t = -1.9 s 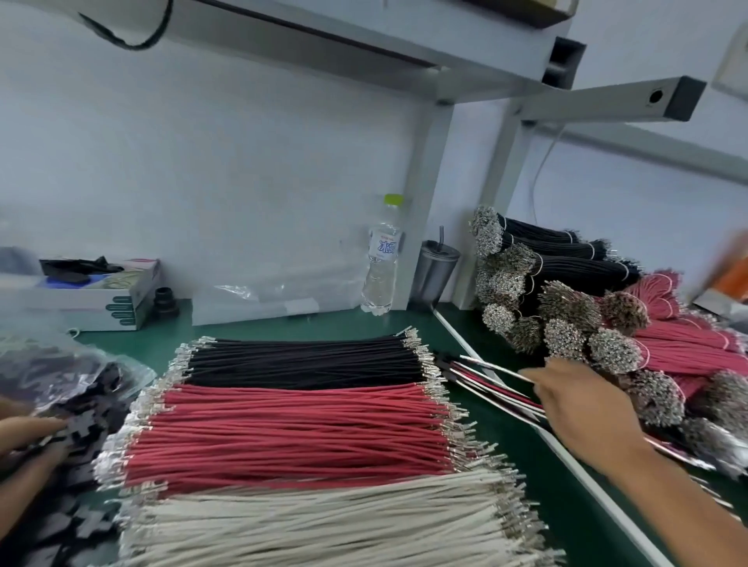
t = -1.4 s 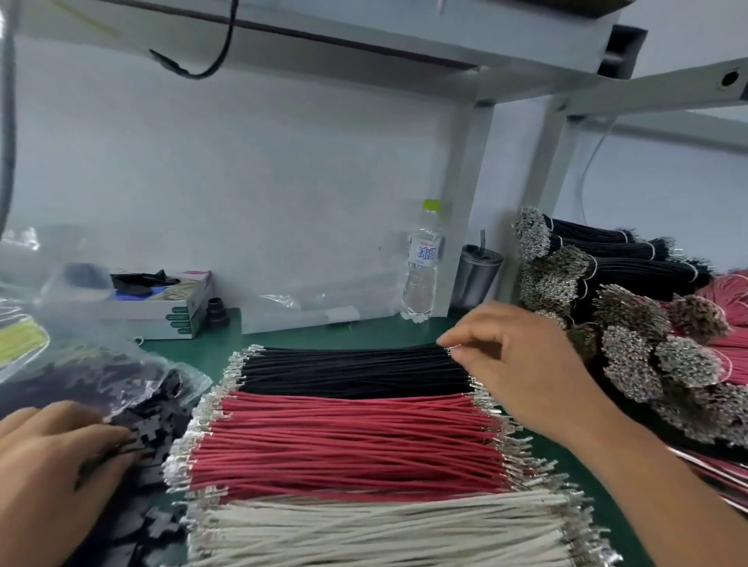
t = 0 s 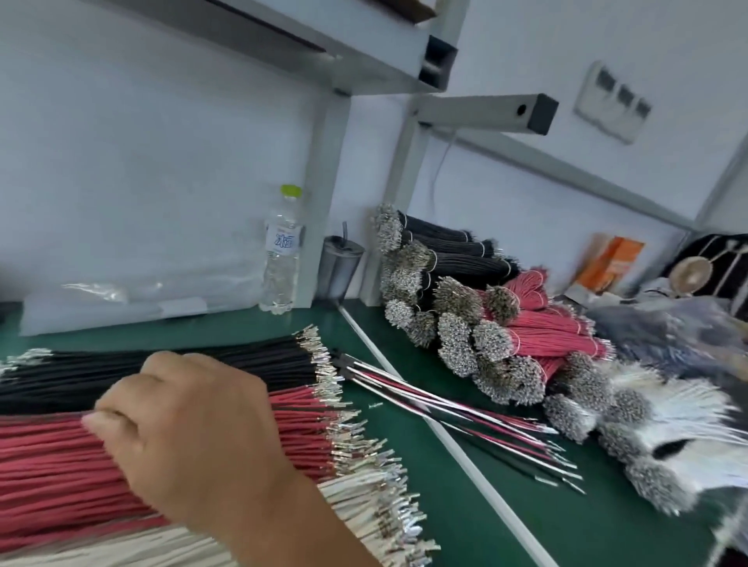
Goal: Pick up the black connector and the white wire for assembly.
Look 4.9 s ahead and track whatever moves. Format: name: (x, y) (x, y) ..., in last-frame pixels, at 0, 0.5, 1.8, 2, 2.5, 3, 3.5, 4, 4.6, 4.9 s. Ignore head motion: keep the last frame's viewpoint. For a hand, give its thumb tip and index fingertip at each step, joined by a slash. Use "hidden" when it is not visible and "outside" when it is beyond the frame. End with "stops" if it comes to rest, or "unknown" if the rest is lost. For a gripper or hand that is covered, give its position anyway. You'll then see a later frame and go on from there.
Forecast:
black wire with terminals: hidden hidden (0, 468) (2, 477) outside outside (26, 352) hidden hidden hidden

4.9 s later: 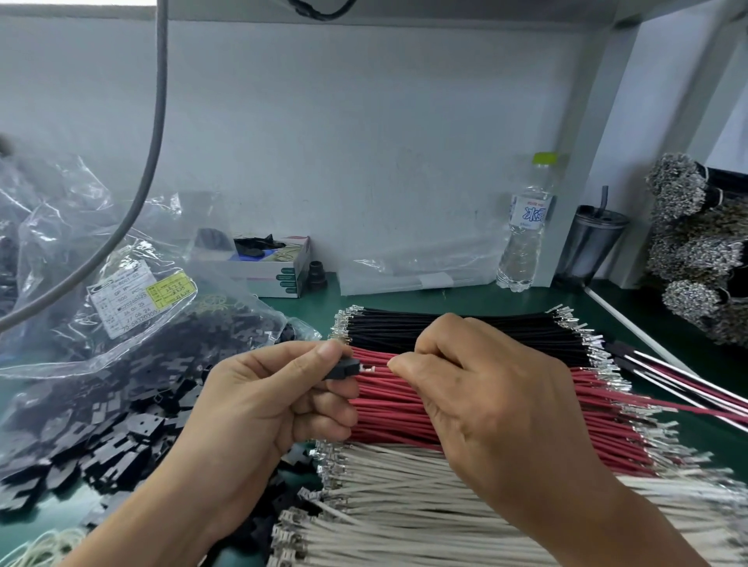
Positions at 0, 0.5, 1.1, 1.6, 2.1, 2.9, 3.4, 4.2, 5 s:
black plastic connector: (344, 368) (343, 386) (333, 376) (336, 369) (336, 371) (352, 388) (307, 336) hidden hidden
black wire with terminals: hidden hidden hidden (481, 399) (470, 392) (461, 396) (408, 350) hidden hidden
red wire with terminals: (385, 369) (383, 384) (393, 370) (480, 368) hidden hidden (395, 346) hidden hidden
white wire with terminals: hidden hidden hidden (361, 479) (464, 394) (464, 403) (420, 346) hidden hidden
left hand: (343, 352)/(353, 362) (367, 406)/(370, 365) (355, 386)/(358, 360) (344, 386)/(349, 356) (349, 396)/(353, 356) (364, 410)/(369, 374) (313, 353)/(316, 313) (285, 482)/(291, 437) (273, 406)/(288, 387)
right hand: (430, 369)/(415, 371) (399, 380)/(393, 381) (357, 473)/(371, 445) (362, 465)/(350, 444) (409, 378)/(406, 392) (402, 390)/(403, 393) (432, 355)/(423, 335) (603, 326)/(591, 320) (422, 247)/(408, 250)

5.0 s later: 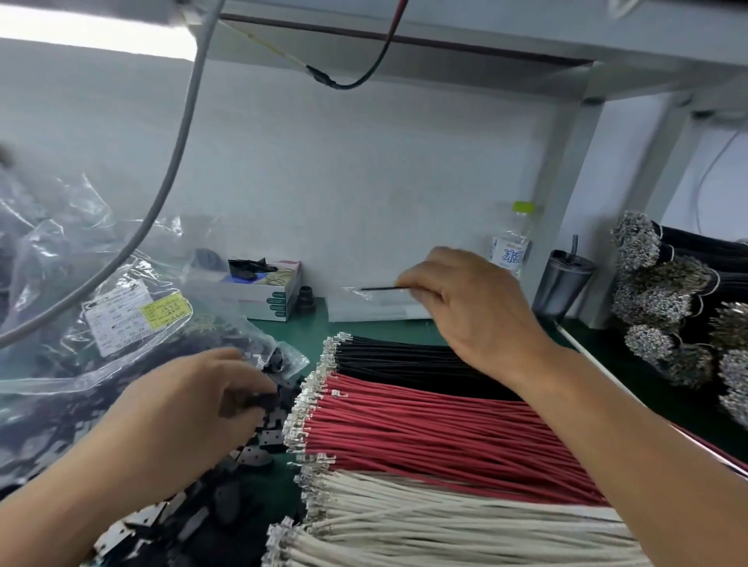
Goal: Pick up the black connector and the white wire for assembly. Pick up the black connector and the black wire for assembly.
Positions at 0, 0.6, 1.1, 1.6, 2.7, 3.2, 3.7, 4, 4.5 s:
black plastic connector: (251, 401) (323, 389) (337, 416) (345, 426) (338, 392) (304, 367) (339, 389) (340, 398) (345, 415)
black wire with terminals: (392, 288) (394, 384) (382, 416) (385, 416) (379, 385) (423, 339) (389, 379) (375, 393) hidden
red wire with terminals: hidden hidden hidden hidden hidden (372, 398) (384, 394) (378, 403) (362, 418)
left hand: (261, 430)/(279, 412) (331, 410)/(345, 376) (353, 446)/(352, 406) (357, 446)/(368, 415) (350, 410)/(349, 383) (308, 377)/(308, 355) (330, 400)/(338, 383) (332, 397)/(343, 392) (347, 405)/(354, 407)
right hand: (411, 285)/(398, 287) (414, 390)/(398, 384) (392, 418)/(396, 428) (393, 413)/(398, 423) (405, 379)/(406, 379) (375, 392)/(372, 393) (393, 398)/(384, 397) (386, 405)/(378, 408) (381, 412)/(384, 423)

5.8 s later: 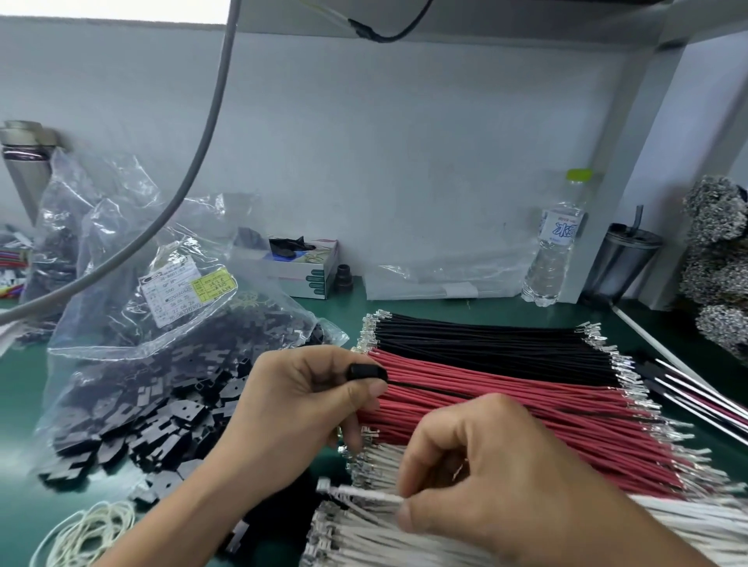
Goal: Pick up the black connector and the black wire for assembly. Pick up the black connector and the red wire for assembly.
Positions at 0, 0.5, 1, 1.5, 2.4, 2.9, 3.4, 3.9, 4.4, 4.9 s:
black plastic connector: (366, 372) (372, 370) (372, 371) (388, 382) (498, 186) (648, 372) (655, 370) stops
black wire with terminals: (479, 400) (485, 403) (492, 406) (497, 407) (595, 244) hidden hidden hidden hidden hidden
red wire with terminals: (479, 388) hidden hidden hidden (575, 233) (729, 408) hidden hidden hidden hidden
white wire with terminals: (386, 498) (493, 398) (427, 385) (427, 387) (622, 248) (729, 401) hidden hidden hidden hidden
black wire with terminals: hidden hidden hidden hidden hidden hidden hidden hidden (417, 339) (432, 351)
left hand: (381, 387)/(381, 376) (385, 390)/(387, 380) (391, 389)/(388, 374) (411, 393)/(402, 390) (327, 330)/(326, 308) (315, 390)/(316, 369) (319, 388)/(316, 372) (322, 384)/(321, 360) (335, 381)/(309, 376) (341, 342)/(354, 319)
right hand: (384, 510)/(383, 484) (442, 387)/(443, 393) (434, 387)/(435, 396) (435, 392)/(435, 396) (619, 267)/(589, 246) outside/(739, 399) (732, 367)/(724, 366) (416, 344)/(409, 322) (416, 334)/(415, 335) (451, 349)/(446, 352)

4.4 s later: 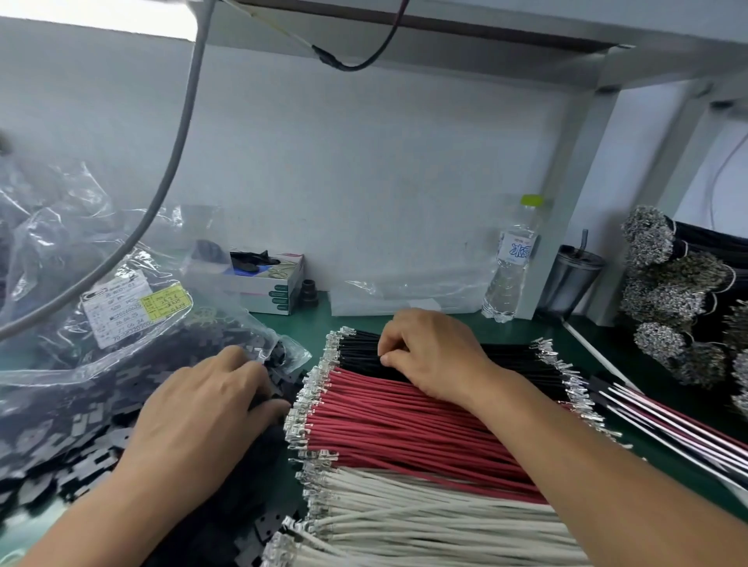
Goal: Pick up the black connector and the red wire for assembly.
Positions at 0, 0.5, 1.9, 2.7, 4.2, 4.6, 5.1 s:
black plastic connector: hidden (298, 357) (333, 407) (339, 413) (331, 373) (341, 383) (348, 403)
black wire with terminals: (380, 357) (392, 371) (390, 408) (370, 412) hidden hidden hidden
red wire with terminals: hidden hidden hidden hidden (383, 383) (390, 393) (389, 406)
left hand: (295, 402)/(268, 397) (300, 364)/(314, 340) (347, 431)/(354, 401) (355, 431)/(359, 405) (315, 372)/(326, 362) (332, 383)/(333, 367) (353, 416)/(343, 384)
right hand: (380, 352)/(378, 353) (410, 369)/(405, 372) (400, 410)/(399, 416) (375, 408)/(377, 416) (399, 387)/(391, 397) (402, 387)/(405, 413) (405, 400)/(410, 420)

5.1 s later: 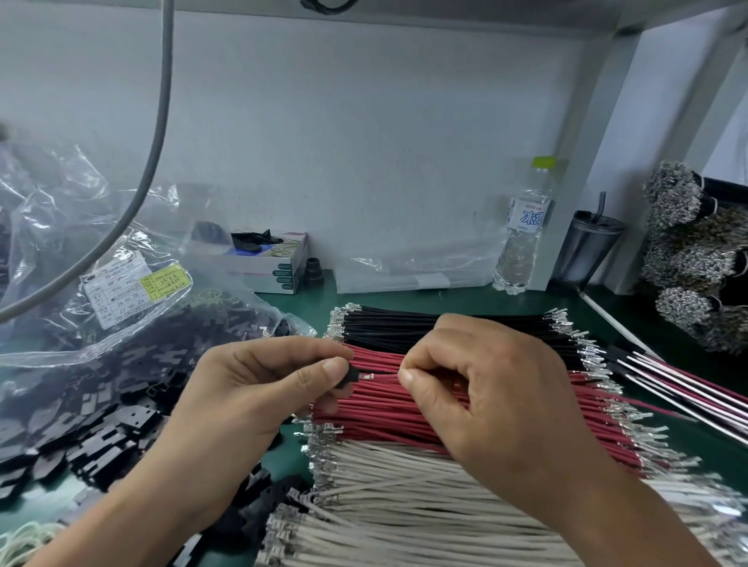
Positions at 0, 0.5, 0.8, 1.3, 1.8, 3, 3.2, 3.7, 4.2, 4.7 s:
black plastic connector: (347, 374) (346, 354) (339, 373) (324, 358) (318, 351) (333, 360) (339, 367) (344, 384) (338, 365) (545, 205)
black wire with terminals: hidden hidden hidden (375, 365) hidden hidden hidden hidden hidden (645, 232)
red wire with terminals: (390, 376) (386, 361) (377, 373) (381, 357) hidden hidden hidden hidden hidden (631, 226)
white wire with terminals: hidden hidden hidden hidden (381, 392) (389, 372) (389, 371) (380, 387) (374, 365) (659, 227)
left hand: (352, 387)/(343, 356) (357, 392)/(358, 337) (349, 401)/(353, 365) (338, 376)/(342, 351) (331, 369)/(332, 350) (343, 384)/(347, 356) (347, 393)/(351, 364) (362, 413)/(364, 394) (354, 404)/(348, 368) (300, 409)/(311, 394)
right hand: (406, 370)/(413, 390) (403, 350)/(404, 378) (391, 358)/(393, 384) (346, 466)/(371, 440) (386, 390)/(380, 391) (404, 368)/(400, 372) (407, 365)/(407, 368) (395, 375)/(394, 385) (386, 353)/(396, 359) (689, 241)/(667, 233)

